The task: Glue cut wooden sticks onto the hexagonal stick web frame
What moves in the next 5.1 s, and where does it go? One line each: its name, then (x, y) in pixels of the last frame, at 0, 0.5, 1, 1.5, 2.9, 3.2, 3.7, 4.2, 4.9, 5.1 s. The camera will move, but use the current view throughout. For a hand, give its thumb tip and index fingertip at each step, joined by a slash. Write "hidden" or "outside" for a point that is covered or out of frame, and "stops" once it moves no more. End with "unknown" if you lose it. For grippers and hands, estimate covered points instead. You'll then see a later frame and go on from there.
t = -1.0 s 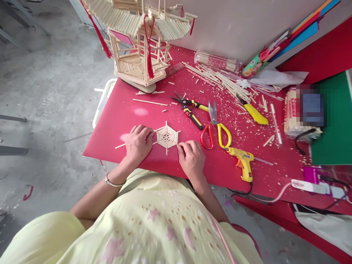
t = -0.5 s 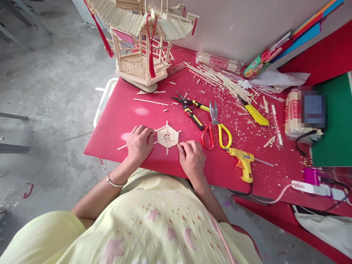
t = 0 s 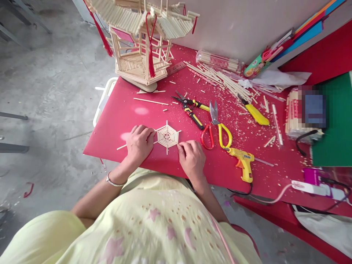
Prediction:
black and yellow snips: (189, 107) (189, 107) (189, 107) (189, 107) (188, 104) (194, 93) outside (205, 116) (201, 108) (202, 108)
long wooden stick: (137, 140) (137, 140) (137, 140) (137, 140) (173, 91) (174, 74) (210, 55) (217, 53) (217, 64) (222, 62)
left hand: (152, 132)/(154, 134) (152, 132)/(154, 134) (152, 132)/(155, 134) (153, 132)/(154, 134) (169, 100)/(166, 102) (166, 90)/(163, 90) (185, 81)/(181, 80) (194, 80)/(189, 82) (194, 88)/(189, 90) (193, 90)/(192, 91)
right hand: (179, 146)/(180, 146) (179, 146)/(179, 146) (179, 147)/(179, 146) (179, 146)/(179, 146) (189, 119)/(196, 100) (192, 100)/(195, 93) outside (192, 129)/(198, 120) (192, 123)/(196, 112) (191, 123)/(198, 115)

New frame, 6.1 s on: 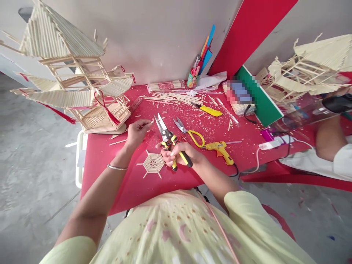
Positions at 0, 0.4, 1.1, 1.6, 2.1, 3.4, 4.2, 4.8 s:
black and yellow snips: (169, 141) (168, 143) (161, 126) stops
red and yellow scissors: (188, 133) (188, 133) (184, 134) (182, 125) (194, 120) (166, 140) (172, 130) (173, 131)
short cut wooden stick piece: (152, 122) (152, 122) (144, 127) (147, 127) (156, 126) (155, 129) (159, 129) (161, 140)
left hand: (153, 126)/(151, 123) (155, 126)/(152, 118) (148, 128)/(146, 128) (152, 128)/(150, 129) (159, 128)/(157, 130) (160, 130)/(160, 133) (160, 130)/(158, 131) (164, 143)/(163, 144)
right hand: (174, 156)/(161, 148) (173, 154)/(162, 151) (183, 134)/(186, 124) (188, 123)/(187, 116) (193, 122)/(190, 110) (165, 143)/(165, 134) (161, 131)/(164, 125) (165, 139)/(167, 129)

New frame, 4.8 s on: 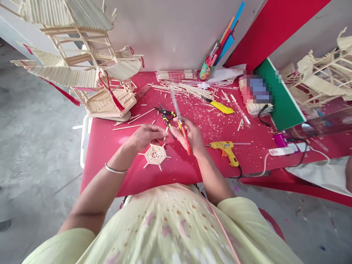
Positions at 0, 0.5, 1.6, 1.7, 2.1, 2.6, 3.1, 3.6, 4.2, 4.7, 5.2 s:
red and yellow scissors: (180, 123) (174, 137) (171, 136) (171, 135) (185, 113) (188, 117) stops
short cut wooden stick piece: (166, 132) (161, 126) (161, 126) (162, 124) (153, 131) (147, 147) (147, 149) stops
left hand: (168, 135)/(167, 137) (165, 130)/(162, 130) (166, 127)/(162, 126) (166, 127)/(163, 125) (155, 135)/(153, 135) (145, 148)/(145, 150) (146, 150)/(148, 150) (147, 151)/(148, 151) (146, 150)/(147, 151) (146, 150)/(147, 150) (148, 150)/(146, 152)
right hand: (171, 131)/(173, 121) (172, 142)/(173, 133) (170, 140)/(169, 133) (170, 139)/(169, 133) (181, 116)/(187, 109) (166, 146)/(163, 143) (165, 151)/(160, 147) stops

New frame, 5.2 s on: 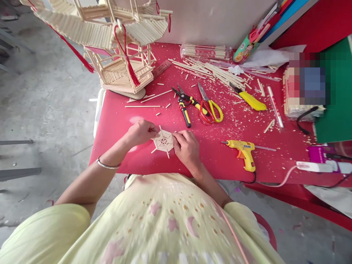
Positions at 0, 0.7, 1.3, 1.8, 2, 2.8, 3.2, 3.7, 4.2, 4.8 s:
yellow hot glue gun: (245, 150) (245, 150) (245, 150) (245, 150) (239, 147) (193, 123) (189, 122) (184, 126) (180, 118) (181, 118)
short cut wooden stick piece: (157, 134) (157, 133) (157, 134) (158, 134) (157, 134) hidden hidden (155, 125) (149, 122) (150, 120)
left hand: (158, 135)/(155, 135) (157, 133)/(154, 136) (157, 133)/(156, 135) (157, 134)/(153, 137) (157, 134)/(153, 137) (154, 134)/(152, 137) (154, 132)/(153, 135) (154, 128)/(154, 131) (150, 119)/(145, 126) (150, 117)/(148, 123)
right hand: (175, 138)/(171, 134) (175, 138)/(172, 134) (175, 138)/(171, 134) (175, 139)/(171, 133) (235, 153)/(240, 141) (186, 135)/(195, 129) (185, 130)/(195, 122) (182, 134)/(190, 128) (177, 128)/(184, 120) (178, 127)/(185, 120)

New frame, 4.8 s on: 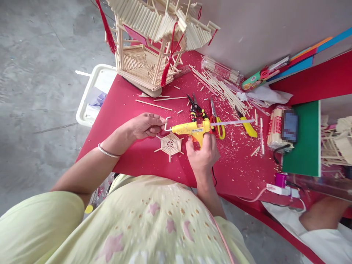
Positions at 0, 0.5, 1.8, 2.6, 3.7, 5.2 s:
yellow hot glue gun: (196, 130) (195, 130) (203, 128) (202, 132) (223, 154) (223, 154)
short cut wooden stick piece: (166, 125) (166, 125) (167, 132) (167, 133) (169, 135) (168, 136)
left hand: (168, 122)/(162, 126) (168, 123)/(161, 127) (169, 131)/(165, 134) (170, 133)/(165, 134) (164, 134)/(163, 137) (162, 135)/(161, 138)
right hand: (192, 138)/(200, 133) (192, 139)/(200, 133) (198, 136)/(206, 131) (197, 140)/(206, 136) (173, 157)/(170, 146) (172, 156)/(170, 146)

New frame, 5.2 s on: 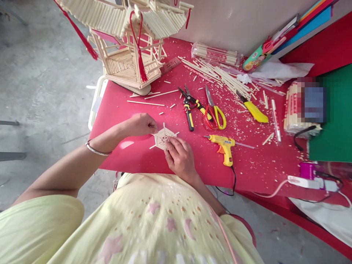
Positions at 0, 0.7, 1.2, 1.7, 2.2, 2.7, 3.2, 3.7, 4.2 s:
long wooden stick: (146, 103) (146, 103) (146, 103) (146, 103) (146, 103) (151, 104) (137, 114) (134, 126) (137, 131)
left hand: (154, 131)/(155, 134) (154, 131)/(155, 134) (155, 131)/(156, 134) (154, 127)/(153, 128) (150, 129)/(151, 127) (148, 110)/(151, 107) (135, 121)/(135, 118) (133, 131)/(136, 130) (135, 134)/(138, 133)
right hand: (167, 151)/(163, 141) (167, 151)/(163, 141) (167, 151)/(163, 141) (170, 151)/(168, 142) (172, 160)/(170, 156) (219, 154)/(221, 145) (180, 151)/(177, 145) (168, 156)/(165, 149) (170, 151)/(165, 142)

